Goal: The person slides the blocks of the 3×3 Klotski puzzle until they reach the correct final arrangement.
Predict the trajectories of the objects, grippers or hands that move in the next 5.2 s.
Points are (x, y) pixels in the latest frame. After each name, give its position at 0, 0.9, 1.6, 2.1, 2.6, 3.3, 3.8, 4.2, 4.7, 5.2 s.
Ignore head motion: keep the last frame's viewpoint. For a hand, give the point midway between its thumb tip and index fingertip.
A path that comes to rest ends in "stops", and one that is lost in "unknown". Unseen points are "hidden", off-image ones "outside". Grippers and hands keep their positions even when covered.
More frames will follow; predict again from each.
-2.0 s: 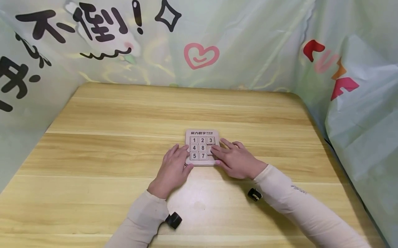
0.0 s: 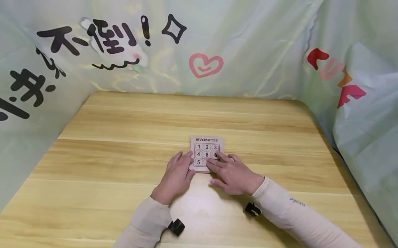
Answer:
number 5 puzzle tile: (198, 163) (198, 163) (198, 162) (201, 162) (207, 162) stops
number 8 puzzle tile: (207, 154) (207, 154) (207, 154) (207, 154) (207, 154) (207, 154) (207, 154) (207, 154) (199, 154) (198, 153)
right hand: (211, 173) (220, 171) (206, 172) (206, 175) (216, 165) (209, 163) (204, 169) (206, 170) (202, 167) (209, 172)

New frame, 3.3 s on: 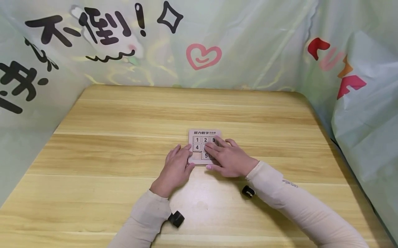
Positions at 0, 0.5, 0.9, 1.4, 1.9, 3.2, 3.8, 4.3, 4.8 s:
number 5 puzzle tile: (206, 156) (206, 156) (206, 155) (206, 155) (206, 155) (205, 147) (205, 147) (205, 147) (212, 147)
number 8 puzzle tile: (205, 147) (205, 147) (205, 147) (198, 148) stops
right hand: (208, 157) (203, 162) (205, 164) (201, 161) (208, 166) (211, 163) (217, 157) (215, 165) (216, 159)

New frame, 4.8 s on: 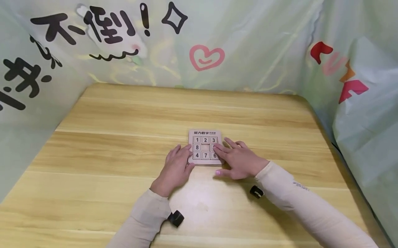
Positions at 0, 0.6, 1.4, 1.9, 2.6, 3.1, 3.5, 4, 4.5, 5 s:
number 7 puzzle tile: (206, 156) (206, 156) (206, 156) (206, 156) (197, 155) stops
number 8 puzzle tile: (197, 147) (202, 148) (204, 148) (205, 147) (205, 147) (205, 151) (206, 156) stops
right hand: (217, 160) (205, 161) (201, 161) (210, 167) (204, 167) (209, 165) (213, 167) (213, 158) (215, 158) (217, 159)

